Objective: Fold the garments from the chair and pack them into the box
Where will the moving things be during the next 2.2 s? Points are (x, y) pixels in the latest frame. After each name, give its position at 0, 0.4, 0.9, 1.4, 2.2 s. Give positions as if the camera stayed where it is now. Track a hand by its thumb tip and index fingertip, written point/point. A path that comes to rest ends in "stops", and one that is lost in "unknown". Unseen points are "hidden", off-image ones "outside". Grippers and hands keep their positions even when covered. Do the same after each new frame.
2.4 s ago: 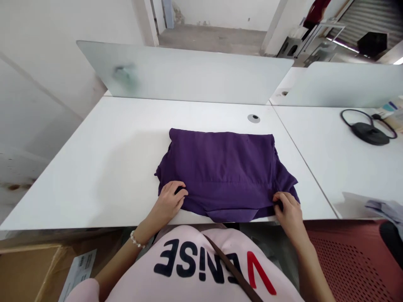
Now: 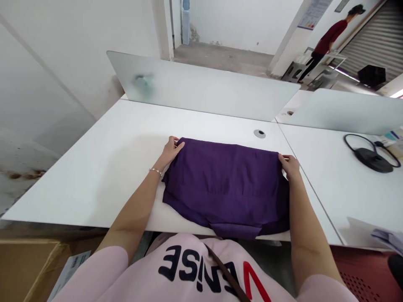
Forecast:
left hand: (184, 144)/(179, 141) (186, 145)/(179, 140) (184, 148)/(180, 140) (180, 144)/(175, 138) (182, 169)/(180, 164)
right hand: (277, 154)/(280, 158) (275, 159)/(278, 158) (293, 188)/(299, 186) (293, 198)/(300, 198) (289, 188)/(286, 183)

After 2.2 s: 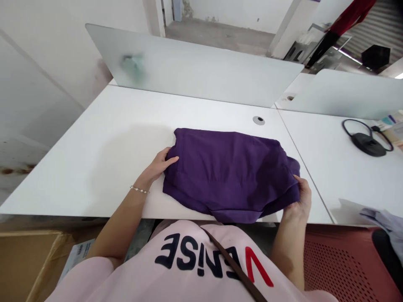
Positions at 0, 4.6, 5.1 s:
left hand: (181, 158)/(178, 153) (211, 189)/(213, 190) (211, 189)/(212, 191)

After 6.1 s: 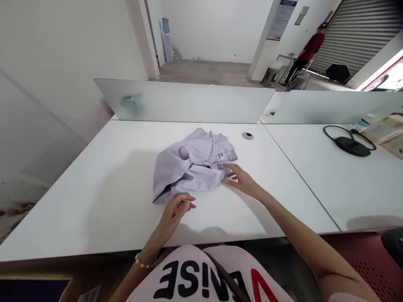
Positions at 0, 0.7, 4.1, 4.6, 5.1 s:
lavender striped button-up shirt: (192, 164) (189, 177) outside (264, 121) (227, 178)
left hand: (190, 199)/(193, 199) (200, 203)/(204, 199) outside/(156, 21) unknown
right hand: (225, 180)/(222, 167) (236, 193)/(227, 187) unknown

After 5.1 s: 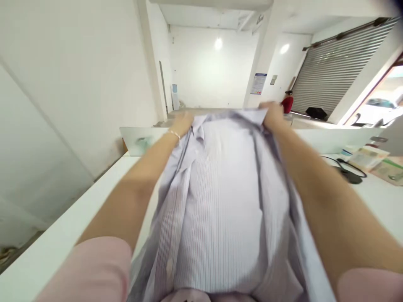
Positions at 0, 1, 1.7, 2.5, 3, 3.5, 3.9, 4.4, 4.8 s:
lavender striped button-up shirt: (224, 206) (218, 224) (229, 212) (223, 224) (229, 219) (225, 213) (224, 213) (224, 214) (219, 223)
left hand: (188, 125)/(189, 123) (203, 182)/(202, 176) (205, 179)/(203, 174) (227, 167)/(230, 164) (236, 151)/(236, 149) (236, 152)/(230, 151) (227, 163)/(228, 159) (225, 159)/(228, 154) (226, 162)/(229, 157)
right hand: (265, 119)/(256, 123) (235, 197)/(233, 190) (262, 200)/(259, 192) (292, 216)/(292, 216) (279, 183)/(278, 177) (256, 241)/(258, 223) (278, 248)/(275, 252) (300, 256)/(301, 252) (290, 208)/(286, 206)

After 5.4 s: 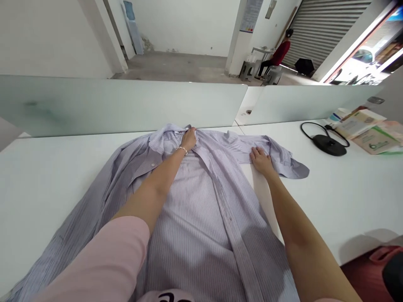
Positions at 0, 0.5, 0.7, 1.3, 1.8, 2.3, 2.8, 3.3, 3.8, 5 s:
lavender striped button-up shirt: (192, 210) (194, 214) (191, 210) (189, 215) (175, 218) (170, 241) (180, 226) (192, 214) (181, 215) (177, 229)
left hand: (192, 137)/(197, 130) (195, 135)/(198, 126) (194, 130)/(194, 120) (192, 143)/(190, 131) outside outside (189, 170)/(195, 165) (199, 150)/(199, 143) (160, 144)/(168, 141) (154, 129)/(162, 123)
right hand: (251, 154)/(251, 149) (245, 186)/(242, 189) (234, 227)/(233, 226) (195, 290)/(190, 273) (269, 252)/(271, 239) (278, 250)/(276, 234) (206, 255)/(203, 234) (196, 254)/(194, 232) (191, 258)/(189, 236) outside

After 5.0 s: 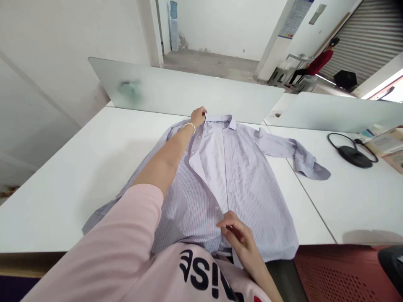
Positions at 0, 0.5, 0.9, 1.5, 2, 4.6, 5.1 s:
left hand: (202, 115)/(207, 112) (221, 135)/(223, 122) (223, 134)/(222, 126) (216, 152)/(218, 144) (216, 153)/(217, 145) (231, 159)/(229, 151) (226, 153)/(227, 150)
right hand: (223, 227)/(217, 228) (230, 231)/(227, 235) (221, 248)/(215, 244) (230, 257)/(226, 258) (234, 268)/(228, 270) (266, 92)/(270, 98) (245, 127)/(248, 128)

